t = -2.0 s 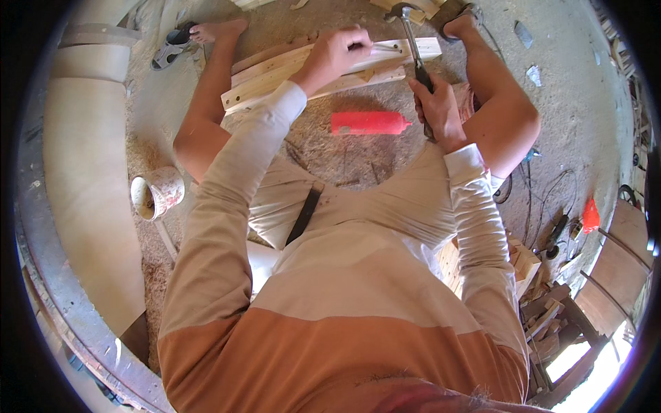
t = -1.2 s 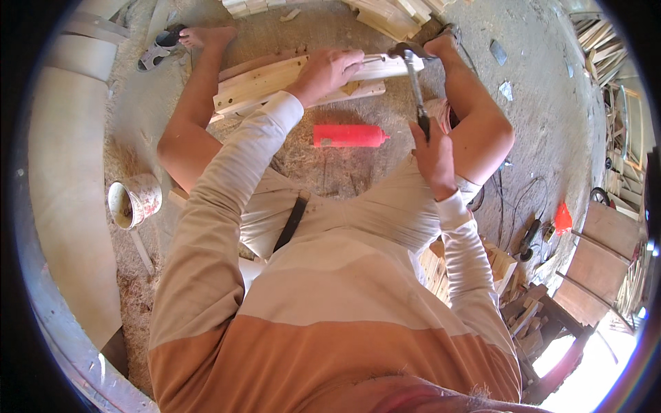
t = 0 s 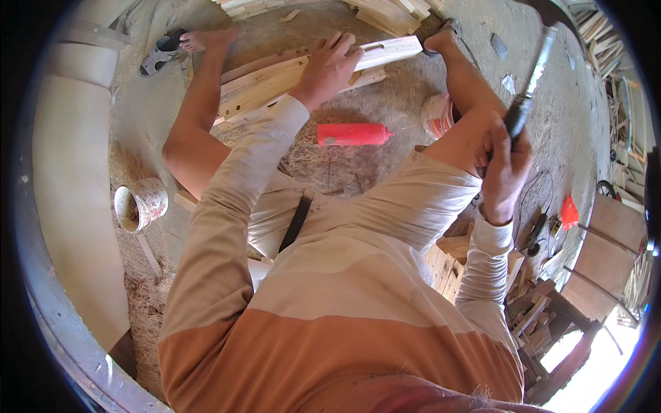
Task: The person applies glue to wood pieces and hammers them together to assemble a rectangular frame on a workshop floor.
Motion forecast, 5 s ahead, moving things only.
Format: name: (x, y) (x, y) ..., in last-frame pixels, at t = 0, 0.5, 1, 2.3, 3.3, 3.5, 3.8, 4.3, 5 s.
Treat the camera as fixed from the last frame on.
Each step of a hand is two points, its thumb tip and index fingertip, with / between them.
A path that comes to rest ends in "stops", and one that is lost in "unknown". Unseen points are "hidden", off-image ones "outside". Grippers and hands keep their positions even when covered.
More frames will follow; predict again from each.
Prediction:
claw hammer: (531, 85) (487, 92) (486, 104) (386, 63) (527, 47) (445, 50) (387, 62) (376, 93) (382, 82)
rectangular wooden frame: (336, 70) (340, 61) (345, 63) (359, 72) stops
thin metal nail punch: (372, 47) hidden hidden (296, 75) (304, 73) (304, 70) (307, 74) (294, 91) (305, 93)
left hand: (354, 60)/(360, 48) (351, 38)/(357, 29) (333, 76)/(314, 58) (285, 82)/(288, 81) (285, 86)/(290, 80) (285, 85)/(291, 80) (293, 85)/(293, 83) (284, 101)/(285, 94) (285, 110)/(292, 95)
right hand: (497, 120)/(494, 128) (461, 122)/(458, 121) (461, 130)/(460, 130) (383, 90)/(397, 96) (479, 36)/(472, 37) unknown

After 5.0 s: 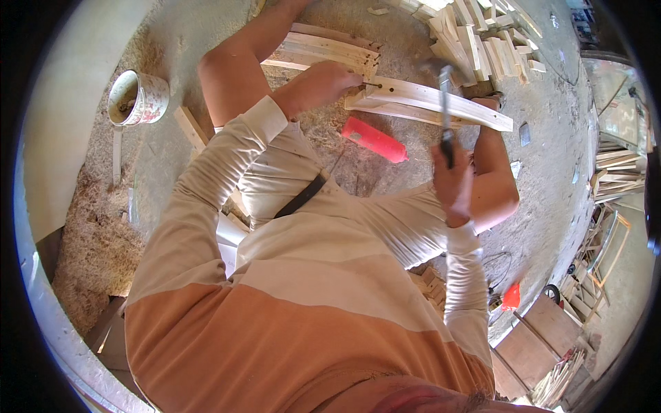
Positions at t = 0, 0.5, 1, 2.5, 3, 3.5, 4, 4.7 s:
claw hammer: (446, 116) (419, 133) (412, 86) (541, 129) (539, 121) (530, 127) (513, 145) (543, 162)
rectangular wooden frame: (429, 102) (429, 102) (430, 112) (433, 70) (448, 72) (464, 68) (457, 93) (492, 84)
thin metal nail punch: (371, 85) (373, 88) (344, 65) hidden hidden hidden hidden hidden
left hand: (345, 88)/(358, 79) (349, 90)/(354, 86) (333, 83)/(339, 84) (370, 34)/(360, 17) (433, 8)/outside outside (432, 51)/(417, 22) (439, 3)/(458, 5)
right hand: (437, 149)/(445, 150) (426, 173)/(425, 161) (415, 113)/(420, 92) (498, 113)/(505, 100) (510, 107)/(510, 101) (524, 114)/(514, 104) (516, 138)/(515, 124) (539, 157)/(533, 134)

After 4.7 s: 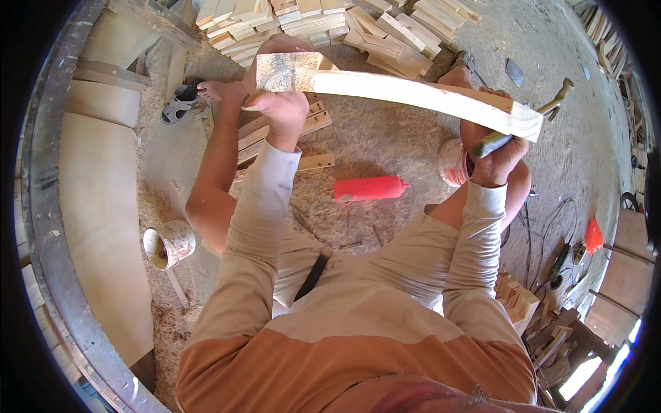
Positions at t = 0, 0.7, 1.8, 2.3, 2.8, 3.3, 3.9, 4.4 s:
claw hammer: (527, 122) (496, 118) (350, 234) stops
rectangular wooden frame: (398, 95) (350, 115) (401, 64) (492, 72) (578, 184) (555, 337) (472, 335) (469, 338)
left hand: (245, 109)/(298, 51) (291, 105)/(291, 92) (350, 43)/(344, 22) outside unknown
right hand: (520, 117)/(499, 95) (465, 121)/(463, 115) (357, 214)/(352, 198) (384, 183)/(392, 157) (453, 204)/(457, 179) (509, 334)/(533, 330) (455, 351)/(482, 349) (456, 354)/(480, 349)

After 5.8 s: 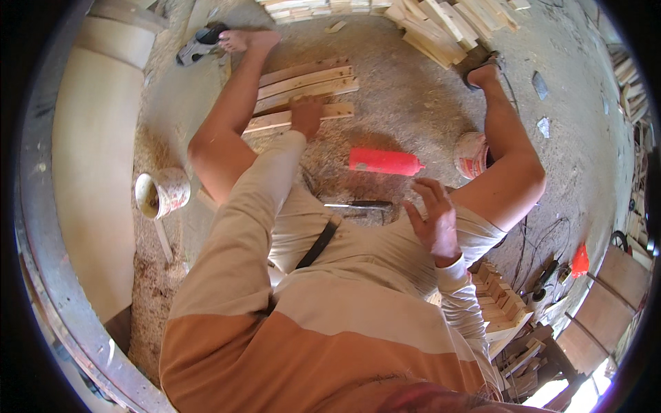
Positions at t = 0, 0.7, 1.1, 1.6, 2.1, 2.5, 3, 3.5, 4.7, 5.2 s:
red glue bottle: (384, 161) (384, 161) (384, 161) (384, 161) (384, 161) (379, 161) (432, 65) (424, 39) (388, 68) (435, 80)
short flat wood block: hidden hidden outside outside (325, 85) (315, 83) (326, 76) (357, 99) (350, 122) (356, 70)
left hand: (316, 116)/(318, 100) (351, 149)/(351, 122) (342, 156)/(341, 134) (353, 140)/(348, 121) (323, 77)/(323, 70) (322, 84)/(320, 74) (329, 86)/(326, 73) (358, 108)/(359, 90) (366, 112)/(363, 92) (302, 93)/(321, 63)
right hand: (408, 204)/(415, 185) (446, 55)/(450, 42) outside outside (353, 112)/(348, 102) (387, 176)/(384, 150) (424, 102)/(437, 58) (422, 55)/(445, 20) (394, 118)/(388, 66) (437, 77)/(435, 65)

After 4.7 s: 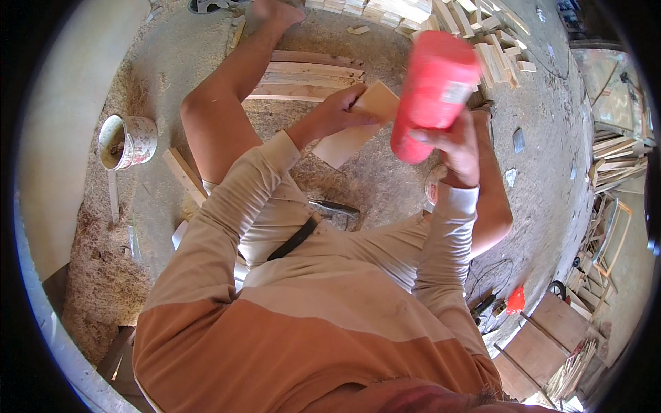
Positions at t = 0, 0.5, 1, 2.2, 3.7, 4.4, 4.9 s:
red glue bottle: (434, 95) (454, 115) (493, 114) (486, 98) (410, 177) stops
short flat wood block: (357, 125) (387, 80) (360, 83) (379, 107) (393, 119) (402, 117) (411, 117)
long wooden slat with holes: (299, 93) (299, 93) (299, 93) (299, 93) (295, 98) (295, 97) (352, 88)
left hand: (378, 121)/(377, 101) (335, 83)/(357, 61) (359, 92)/(358, 80) (377, 117)/(378, 104) (318, 99)/(319, 81) (316, 104)/(319, 83) (368, 99)/(365, 82)
right hand: (417, 138)/(423, 90) (456, 113)/(451, 100) (479, 114)/(497, 95) (473, 96)/(489, 86) (376, 128)/(404, 120) (383, 124)/(409, 119) (396, 113)/(422, 114)

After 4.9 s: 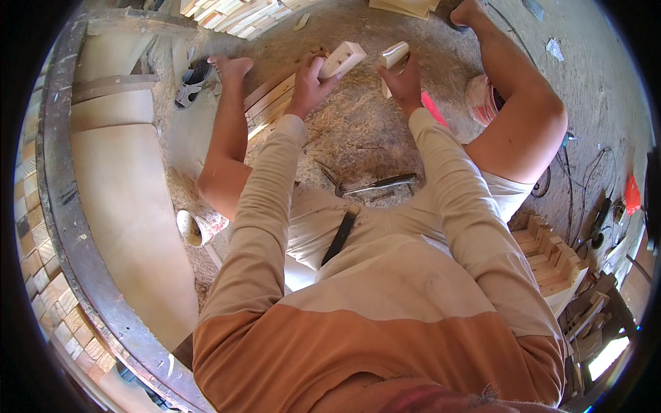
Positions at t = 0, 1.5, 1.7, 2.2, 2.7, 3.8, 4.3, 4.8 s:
short flat wood block: (393, 59) (383, 63) (381, 62) (379, 62) (380, 63) stops
left hand: (341, 75)/(329, 63) (377, 64)/(352, 46) (373, 62)/(346, 46) (370, 63)/(347, 49) (365, 65)/(346, 50) (371, 63)/(348, 48) stops
right hand: (375, 67)/(403, 48) (364, 63)/(388, 43) (365, 64)/(390, 43) (366, 65)/(388, 44) (365, 67)/(386, 43) (366, 65)/(387, 47) stops

